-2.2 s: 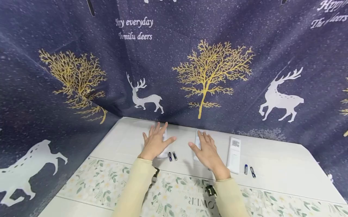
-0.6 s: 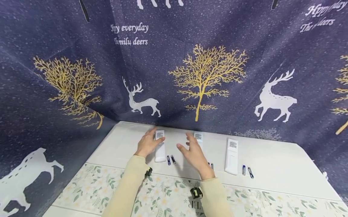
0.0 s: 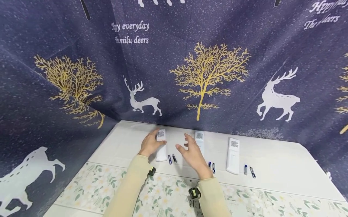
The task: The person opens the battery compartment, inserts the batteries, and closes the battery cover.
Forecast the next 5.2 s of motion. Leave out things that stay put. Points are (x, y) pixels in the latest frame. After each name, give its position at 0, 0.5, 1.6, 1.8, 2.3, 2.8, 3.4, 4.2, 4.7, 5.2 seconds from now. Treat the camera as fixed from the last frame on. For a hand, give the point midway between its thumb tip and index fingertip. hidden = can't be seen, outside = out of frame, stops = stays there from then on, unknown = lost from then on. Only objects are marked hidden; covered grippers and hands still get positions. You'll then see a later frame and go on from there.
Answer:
white remote control: (162, 146) (162, 146) (162, 145) (162, 145) (163, 144) (163, 140) (164, 139) stops
left hand: (161, 135) (161, 137) (161, 136) (160, 136) (161, 135) (159, 130) (158, 125) stops
right hand: (180, 139) (180, 140) (172, 142) (171, 141) (170, 140) (169, 139) (164, 143) (164, 145) stops

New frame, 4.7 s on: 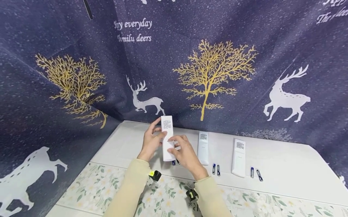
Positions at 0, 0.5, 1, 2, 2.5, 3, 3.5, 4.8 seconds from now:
white battery cover: (169, 151) (169, 151) (169, 151) (169, 148) (171, 146) (175, 143) (182, 142) (185, 145)
right hand: (168, 147) (169, 147) (169, 147) (169, 145) (172, 142) (176, 140) (183, 138) (186, 141)

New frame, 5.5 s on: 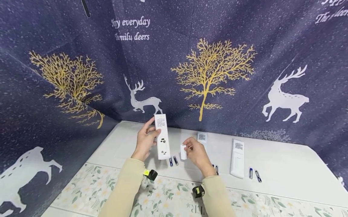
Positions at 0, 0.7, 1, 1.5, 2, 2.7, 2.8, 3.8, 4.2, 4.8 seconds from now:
right hand: (184, 147) (184, 150) (184, 152) (183, 153) (183, 153) (173, 151) (173, 152) (172, 153) (171, 154) (169, 161)

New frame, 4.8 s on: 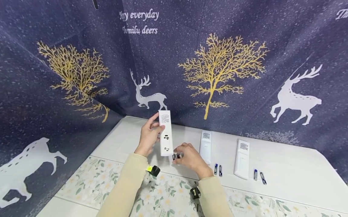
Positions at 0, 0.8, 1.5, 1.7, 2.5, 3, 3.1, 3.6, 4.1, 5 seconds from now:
blue and silver battery: (174, 157) (174, 158) (177, 156) (177, 155) (179, 157) (178, 157) (178, 158) (176, 151) (177, 144) (176, 139)
right hand: (172, 159) (172, 160) (176, 158) (176, 157) (180, 161) (179, 162) (179, 161) (177, 156) (178, 146) (177, 141)

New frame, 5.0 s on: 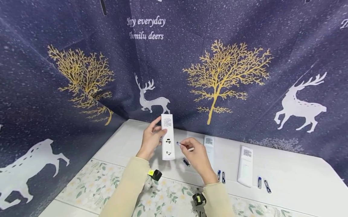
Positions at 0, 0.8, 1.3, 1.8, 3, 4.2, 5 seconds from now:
blue and silver battery: (179, 143) (177, 143) (175, 144) (173, 146) stops
right hand: (180, 146) (178, 145) (175, 146) (174, 146) (173, 144) stops

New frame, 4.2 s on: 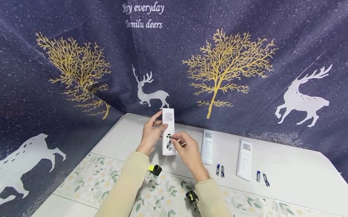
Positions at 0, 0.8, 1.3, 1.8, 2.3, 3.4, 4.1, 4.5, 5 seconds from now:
right hand: (171, 139) (171, 137) (175, 132) stops

